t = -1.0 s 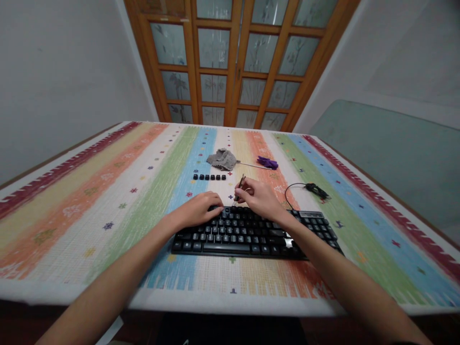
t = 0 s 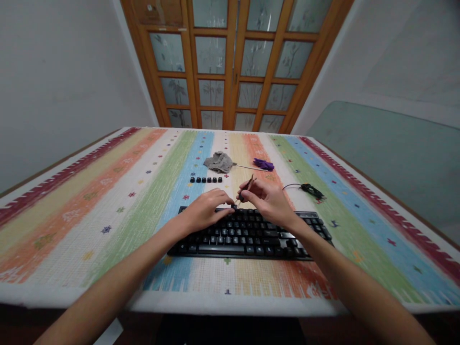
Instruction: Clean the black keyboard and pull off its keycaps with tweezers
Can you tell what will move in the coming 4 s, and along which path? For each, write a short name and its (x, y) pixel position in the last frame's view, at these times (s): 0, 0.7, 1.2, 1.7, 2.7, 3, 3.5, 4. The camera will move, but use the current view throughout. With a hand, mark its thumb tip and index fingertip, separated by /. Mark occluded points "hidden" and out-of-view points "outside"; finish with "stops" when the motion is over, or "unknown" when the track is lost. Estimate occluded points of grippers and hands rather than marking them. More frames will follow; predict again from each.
metal tweezers with dark grip: (245, 190) (255, 188) (250, 193) (250, 194) (247, 198) (242, 199) (239, 189) (247, 191)
black keycap: (234, 206) (233, 194) (225, 179) stops
left hand: (233, 211)/(234, 210) (232, 196)/(228, 196) (226, 181)/(226, 180) (224, 180)/(223, 180) (224, 210)/(222, 214) (223, 211)/(222, 216) (223, 211)/(221, 216) (230, 214)/(231, 207)
right hand: (241, 192)/(243, 196) (257, 184)/(254, 184) (246, 195)/(245, 196) (246, 198)/(246, 198) (240, 200)/(242, 203) (238, 204)/(237, 206) (234, 191)/(237, 194) (245, 189)/(245, 192)

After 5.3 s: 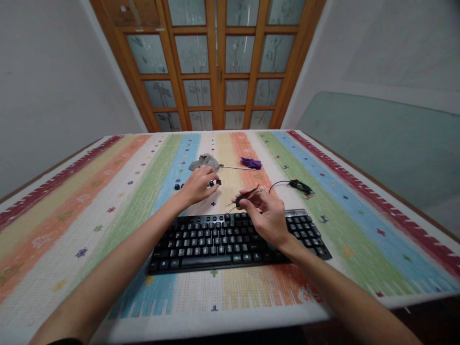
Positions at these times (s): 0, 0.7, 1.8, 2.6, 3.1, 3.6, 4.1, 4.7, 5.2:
metal tweezers with dark grip: (243, 197) (241, 197) (242, 202) (238, 200) (236, 203) (236, 201) (230, 194) (238, 195) (239, 200)
left hand: (217, 185)/(217, 183) (215, 183)/(216, 184) (213, 215)/(216, 213) (211, 219)/(215, 221) (211, 221)/(214, 221) (211, 221)/(213, 221) (211, 221)/(213, 222) (213, 219)/(216, 218) (227, 223)/(227, 220)
right hand: (240, 200)/(239, 197) (237, 200)/(236, 202) (236, 206)/(237, 204) (232, 203)/(235, 207) (230, 206)/(231, 208) (229, 206)/(230, 208) (227, 200)/(227, 202) (235, 192)/(236, 195) (238, 201)/(236, 200)

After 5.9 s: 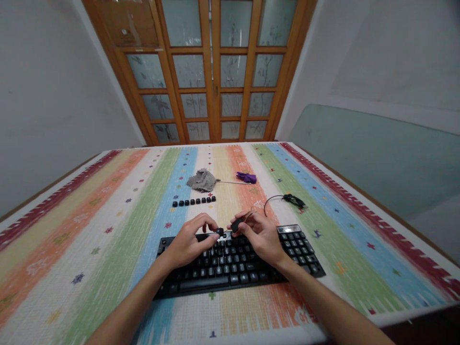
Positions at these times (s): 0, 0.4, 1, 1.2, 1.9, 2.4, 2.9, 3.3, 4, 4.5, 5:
metal tweezers with dark grip: (238, 222) (240, 219) (242, 217) (242, 218) (244, 214) (243, 217) (240, 221) (243, 217) (240, 215) (244, 213) (247, 217)
black keycap: (221, 231) (214, 200) (220, 197) stops
left hand: (217, 234)/(216, 233) (216, 204)/(217, 202) (218, 198)/(217, 198) (217, 199)/(217, 198) (223, 214)/(223, 211) (225, 241)/(227, 240) (224, 242)/(228, 240) (224, 242)/(228, 240) (224, 242)/(227, 240) (228, 239)/(229, 234) (234, 239)/(233, 234)
right hand: (238, 223)/(235, 220) (237, 222)/(235, 219) (238, 221)/(236, 218) (237, 221)/(235, 218) (239, 222)/(239, 219) (239, 224)/(240, 223) (236, 227)/(238, 227) (238, 222)/(240, 222) (238, 216)/(237, 215) (240, 214)/(242, 213) (245, 221)/(243, 218)

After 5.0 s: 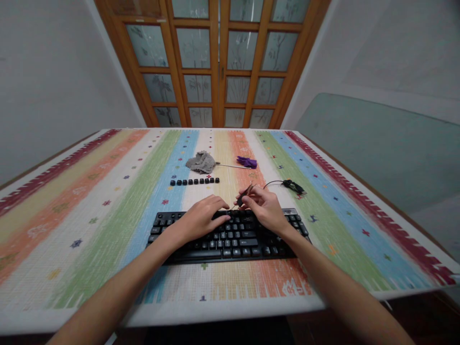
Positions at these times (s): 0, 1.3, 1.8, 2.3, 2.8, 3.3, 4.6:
metal tweezers with dark grip: (244, 196) (254, 192) (252, 193) (250, 196) stops
black keycap: (231, 212) (224, 178) stops
left hand: (229, 218)/(229, 213) (223, 180)/(222, 180) (222, 180)/(221, 181) (221, 180)/(221, 179) (221, 211)/(220, 213) (220, 218)/(223, 222) (225, 216)/(223, 213)

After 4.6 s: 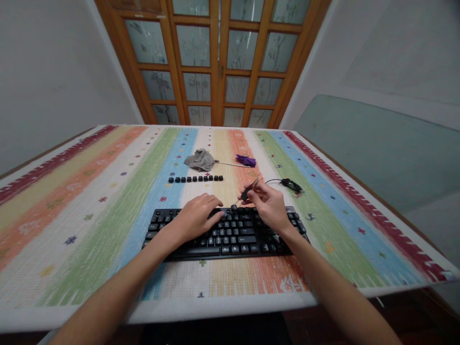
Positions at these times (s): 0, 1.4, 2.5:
black keycap: (234, 207) (228, 177) (226, 177)
left hand: (223, 213)/(222, 210) (226, 177)/(226, 177) (224, 178)/(223, 178)

